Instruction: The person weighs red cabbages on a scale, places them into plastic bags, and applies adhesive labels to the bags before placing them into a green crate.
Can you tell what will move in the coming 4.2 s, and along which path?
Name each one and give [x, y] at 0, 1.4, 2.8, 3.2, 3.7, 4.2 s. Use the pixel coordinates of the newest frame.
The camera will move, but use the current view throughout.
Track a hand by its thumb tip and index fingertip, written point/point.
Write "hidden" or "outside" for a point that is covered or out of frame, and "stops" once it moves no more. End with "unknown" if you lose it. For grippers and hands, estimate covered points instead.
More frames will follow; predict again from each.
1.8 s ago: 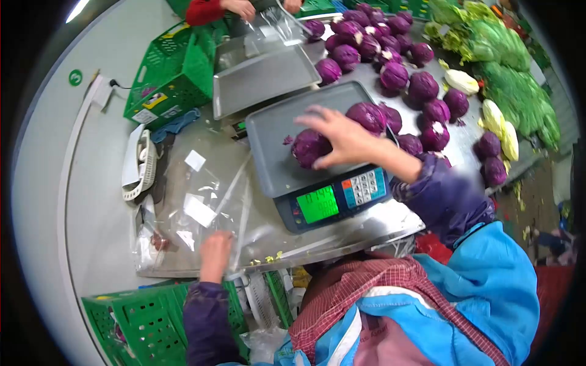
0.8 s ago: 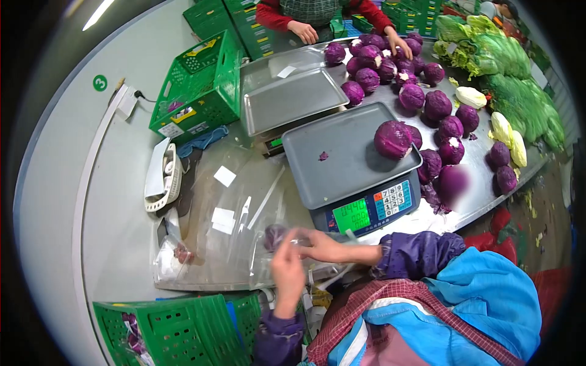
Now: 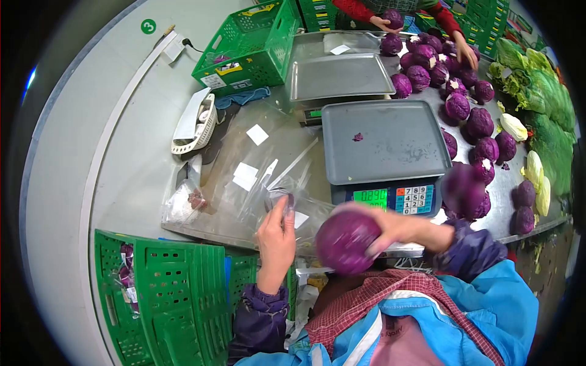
red cabbage: [279, 200] [279, 200] [301, 221] [388, 147] [406, 143] [397, 154]
red cabbage: [348, 241] [268, 230] [256, 236] [342, 160] [371, 151] [370, 149]
clear plastic bag with label: [295, 218] [291, 242] [253, 205] [355, 124] [383, 132] [381, 159]
left hand: [289, 213]/[284, 198] [305, 287]/[312, 282] [204, 216]/[217, 209] [285, 129]/[321, 142] [329, 142]/[362, 160] [355, 143]/[350, 125]
right hand: [368, 248]/[341, 204] [286, 248]/[287, 226] [276, 152]/[278, 157] [414, 90]/[401, 96] [412, 99]/[420, 78] [408, 136]/[403, 126]

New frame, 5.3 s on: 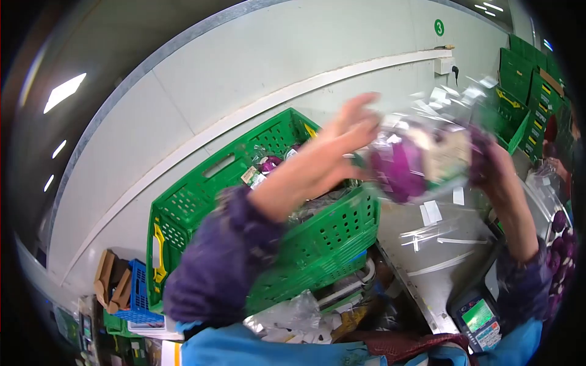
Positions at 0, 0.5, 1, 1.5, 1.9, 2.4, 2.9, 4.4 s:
red cabbage: [467, 156] [297, 157] hidden hidden hidden hidden hidden hidden
red cabbage: [401, 167] [266, 181] hidden hidden hidden hidden hidden hidden
clear plastic bag with label: [430, 151] [277, 172] hidden hidden hidden hidden hidden hidden
left hand: [377, 129]/[378, 107] [250, 195]/[252, 189] unknown
right hand: [483, 140]/[466, 144] [300, 167]/[304, 158] unknown

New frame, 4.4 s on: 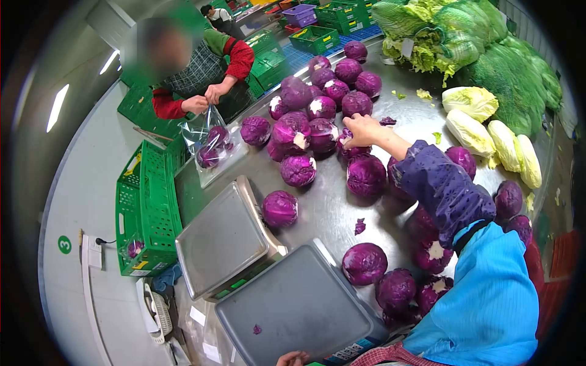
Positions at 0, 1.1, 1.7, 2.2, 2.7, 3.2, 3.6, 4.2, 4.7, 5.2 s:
red cabbage with white stem: [353, 144] [286, 328] [289, 331] stops
red cabbage: [396, 289] hidden [400, 281] outside outside outside outside outside outside outside
clear plastic bag with label: hidden hidden outside [199, 358] [201, 347] outside outside outside outside outside
left hand: [298, 359]/[299, 353] outside/[255, 362] outside [228, 349]/[227, 346] [207, 337]/[205, 334] outside outside outside outside outside
right hand: [348, 149]/[349, 125] [303, 351]/[270, 307] [392, 298]/[402, 263] outside/[373, 361] outside outside outside outside outside outside

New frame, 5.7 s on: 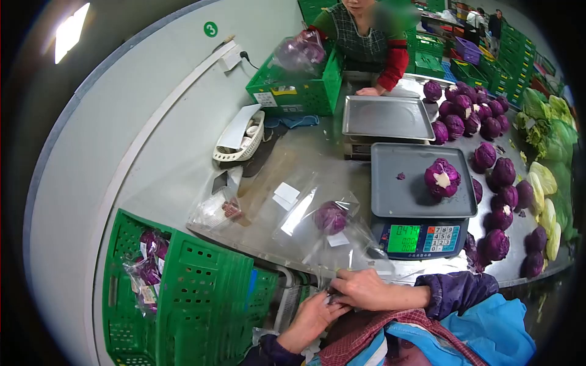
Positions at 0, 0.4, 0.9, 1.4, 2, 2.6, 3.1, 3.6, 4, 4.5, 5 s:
red cabbage: [331, 218] [331, 218] [331, 218] [331, 218] [324, 247] [334, 252] [308, 182] [308, 118] stops
clear plastic bag with label: [334, 236] [341, 246] [344, 244] [339, 250] [324, 244] [337, 251] [303, 181] [298, 122] stops
left hand: [325, 290]/[339, 290] [330, 291]/[344, 287] [336, 296]/[349, 292] [314, 288]/[300, 266] [292, 249]/[308, 262] [332, 264]/[331, 233] [298, 171]/[310, 170] [302, 160]/[305, 163] [297, 144]/[288, 148] [298, 97]/[296, 97] [317, 47]/[316, 58]
right hand: [338, 299]/[338, 286] [393, 300]/[393, 288] [356, 300]/[357, 292] [427, 267]/[419, 244] [347, 230]/[359, 207] [346, 245]/[345, 226] [379, 206]/[375, 193] [439, 189]/[456, 158] [438, 195]/[452, 163] [437, 195]/[456, 171] [436, 197]/[454, 169]

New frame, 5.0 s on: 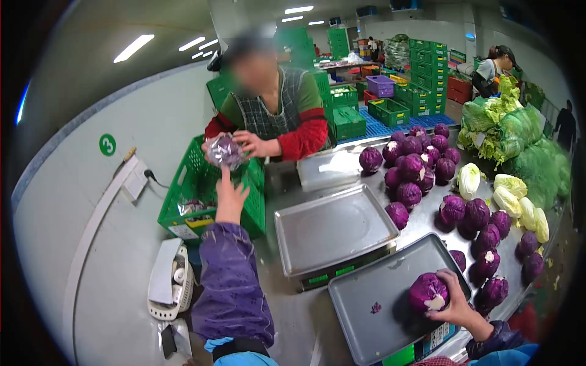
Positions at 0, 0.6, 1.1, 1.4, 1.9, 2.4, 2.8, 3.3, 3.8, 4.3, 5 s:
red cabbage with white stem: [428, 294] [426, 293] [427, 291] [428, 292] [444, 280] [455, 269] stops
red cabbage: [226, 152] [226, 152] [226, 152] [226, 152] [348, 214] [430, 306] [406, 329] [427, 322] [434, 328] [428, 319] [429, 321]
clear plastic bag with label: [226, 152] [226, 152] [226, 152] [226, 152] [345, 209] [424, 299] [399, 327] [419, 316] [435, 317] [434, 318] [457, 331]
left hand: [222, 164]/[226, 174] [256, 157]/[264, 164] [249, 187]/[223, 188] [309, 205]/[284, 193] [329, 166]/[336, 173] [354, 301]/[369, 295] [337, 348]/[350, 342] [353, 327]/[349, 325] [436, 328]/[413, 315] [418, 333]/[415, 328] [393, 362]/[390, 363]
right hand: [427, 318]/[439, 276] [423, 319]/[436, 275] [424, 314]/[435, 275] [423, 316]/[437, 276] [438, 301]/[453, 264] [442, 310]/[445, 279] [409, 304]/[414, 290] [437, 265]/[434, 270] [451, 271]/[441, 279] [439, 309]/[437, 292] [490, 243]/[488, 246]

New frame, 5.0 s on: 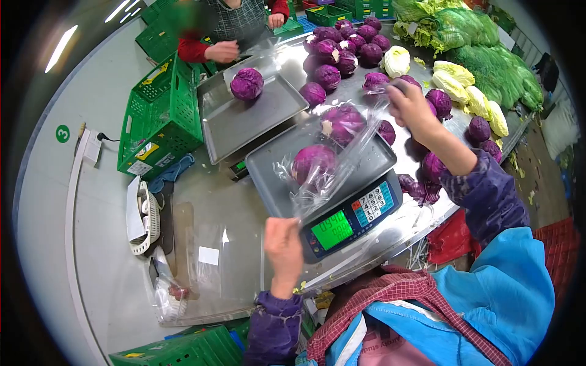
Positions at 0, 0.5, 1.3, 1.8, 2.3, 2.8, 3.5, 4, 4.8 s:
red cabbage with white stem: [343, 125] [343, 125] [343, 125] [343, 125] [362, 125] [346, 182] [304, 149] [281, 183] [278, 187]
red cabbage: [314, 167] [295, 147] stops
clear plastic bag with label: [328, 167] [324, 175] [304, 165] [292, 166] [297, 167] [297, 162] [330, 162] [303, 175] [309, 188]
left hand: [299, 221]/[296, 222] [280, 216]/[279, 211] [334, 219]/[312, 186] [266, 192]/[268, 190] [307, 176]/[301, 166] [305, 178]/[306, 169] [356, 170]/[363, 157] [325, 223]/[327, 215] [313, 256]/[315, 249]
right hand: [384, 91]/[386, 96] [364, 128]/[374, 105] [347, 208]/[341, 217] [372, 226]/[375, 217] [361, 140]/[363, 108] [374, 177]/[328, 174] [300, 171]/[313, 130] [282, 210]/[289, 163] [339, 242]/[328, 212]

